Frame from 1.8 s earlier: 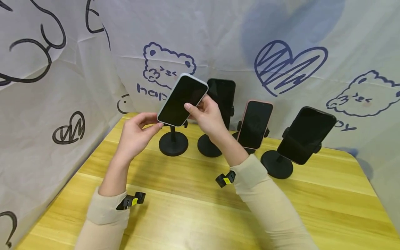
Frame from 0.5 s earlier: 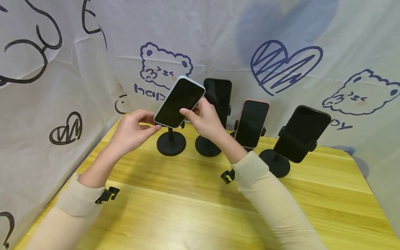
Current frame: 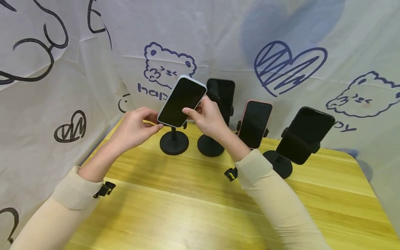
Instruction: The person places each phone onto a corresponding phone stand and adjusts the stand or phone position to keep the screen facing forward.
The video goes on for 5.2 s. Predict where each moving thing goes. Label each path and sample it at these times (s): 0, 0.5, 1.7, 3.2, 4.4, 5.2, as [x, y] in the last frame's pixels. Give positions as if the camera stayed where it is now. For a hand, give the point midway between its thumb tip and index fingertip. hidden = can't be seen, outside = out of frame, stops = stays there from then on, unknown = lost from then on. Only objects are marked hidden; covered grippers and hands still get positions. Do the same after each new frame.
phone with light blue case: [182, 101] [180, 102] [175, 104] [171, 106] stops
right hand: [186, 108] [185, 110] [180, 106] [180, 97] stops

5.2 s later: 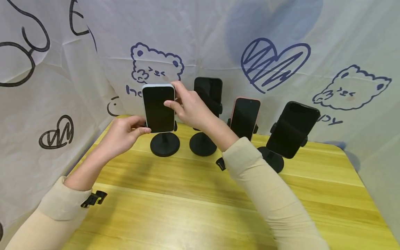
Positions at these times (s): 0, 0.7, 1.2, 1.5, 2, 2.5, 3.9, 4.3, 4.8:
phone with light blue case: [159, 108] [159, 109] [159, 110] [159, 112] [160, 112] [160, 113] [160, 118] [160, 118] [160, 121]
right hand: [166, 99] [166, 100] [166, 101] [167, 103] [167, 103] [166, 104] [166, 108] [166, 110] [166, 113]

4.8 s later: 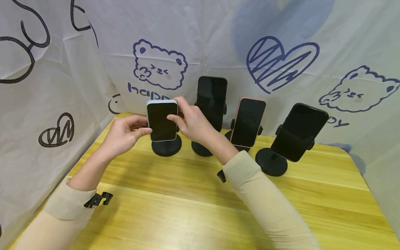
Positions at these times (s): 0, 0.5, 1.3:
right hand: [169, 112] [170, 112] [188, 114]

